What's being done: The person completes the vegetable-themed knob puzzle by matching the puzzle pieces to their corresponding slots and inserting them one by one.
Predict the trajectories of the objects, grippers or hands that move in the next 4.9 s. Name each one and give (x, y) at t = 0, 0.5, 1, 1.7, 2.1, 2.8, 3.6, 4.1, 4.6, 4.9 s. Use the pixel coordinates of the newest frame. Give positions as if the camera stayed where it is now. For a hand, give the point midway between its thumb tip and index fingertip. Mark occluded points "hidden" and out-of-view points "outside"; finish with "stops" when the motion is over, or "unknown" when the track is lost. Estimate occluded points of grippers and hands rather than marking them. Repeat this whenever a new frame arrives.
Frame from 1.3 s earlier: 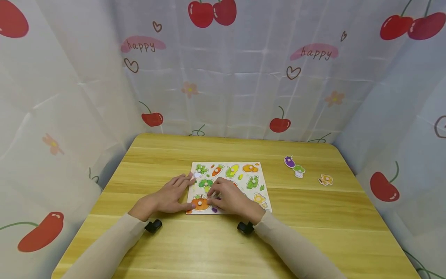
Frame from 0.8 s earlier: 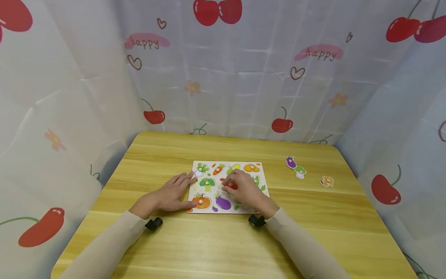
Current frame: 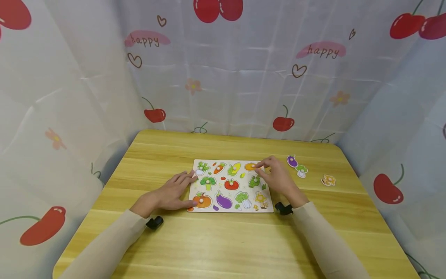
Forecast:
purple eggplant puzzle piece: (293, 162) (293, 162) (293, 162) (293, 161) (291, 162) (290, 163) (288, 164) (281, 163) (273, 165) (267, 169)
right hand: (257, 170) (271, 164) (284, 160) (291, 160) (292, 162) (292, 163) (289, 163) (283, 163) (275, 166) (269, 169)

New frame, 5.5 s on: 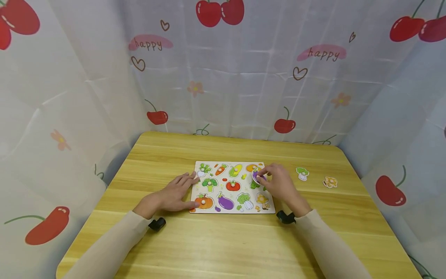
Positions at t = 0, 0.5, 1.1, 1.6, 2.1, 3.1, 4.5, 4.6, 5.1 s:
purple eggplant puzzle piece: (258, 177) (251, 182) (242, 189) (234, 195) (227, 200) (225, 201) stops
right hand: (260, 178) (253, 184) (244, 191) (236, 196) (229, 200) (223, 202) (242, 193) (245, 191) (264, 181)

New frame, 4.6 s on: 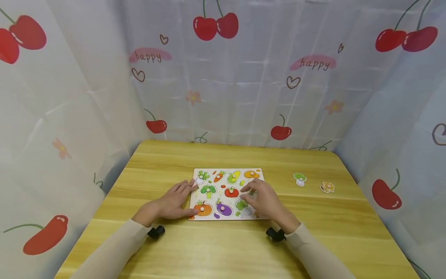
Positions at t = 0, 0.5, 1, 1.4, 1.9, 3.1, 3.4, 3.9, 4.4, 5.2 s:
green and white cabbage puzzle piece: (300, 179) (300, 179) (300, 179) (300, 179) (300, 179) (299, 179) (299, 179) (298, 179) (294, 179) (281, 180)
right hand: (243, 196) (261, 186) (273, 181) (281, 178) (290, 175) (302, 179) (302, 180) (302, 180) (298, 180) (284, 181)

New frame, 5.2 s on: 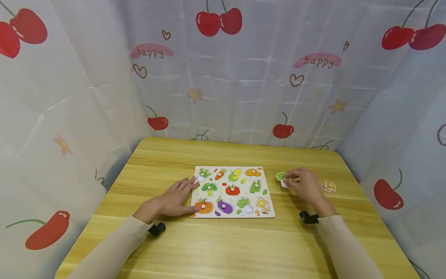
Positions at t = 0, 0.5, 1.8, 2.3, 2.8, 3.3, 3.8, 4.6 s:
green and white cabbage puzzle piece: (283, 179) (274, 182) (255, 194) (248, 201) (245, 204) stops
right hand: (285, 180) (277, 182) (258, 196) (251, 200) (247, 204) (247, 206) (246, 206) (270, 190)

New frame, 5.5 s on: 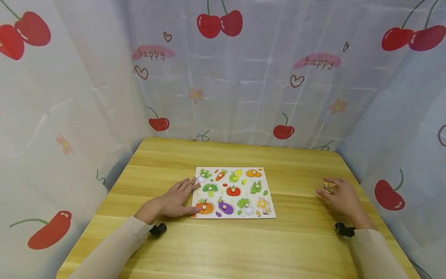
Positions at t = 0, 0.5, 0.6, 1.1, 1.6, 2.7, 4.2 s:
yellow-orange mushroom puzzle piece: (330, 188) (329, 187) (329, 188) (322, 190) (315, 190) (290, 187) (263, 205)
right hand: (321, 185) (330, 188) (329, 188) (324, 189) (316, 188) (290, 187) (263, 205)

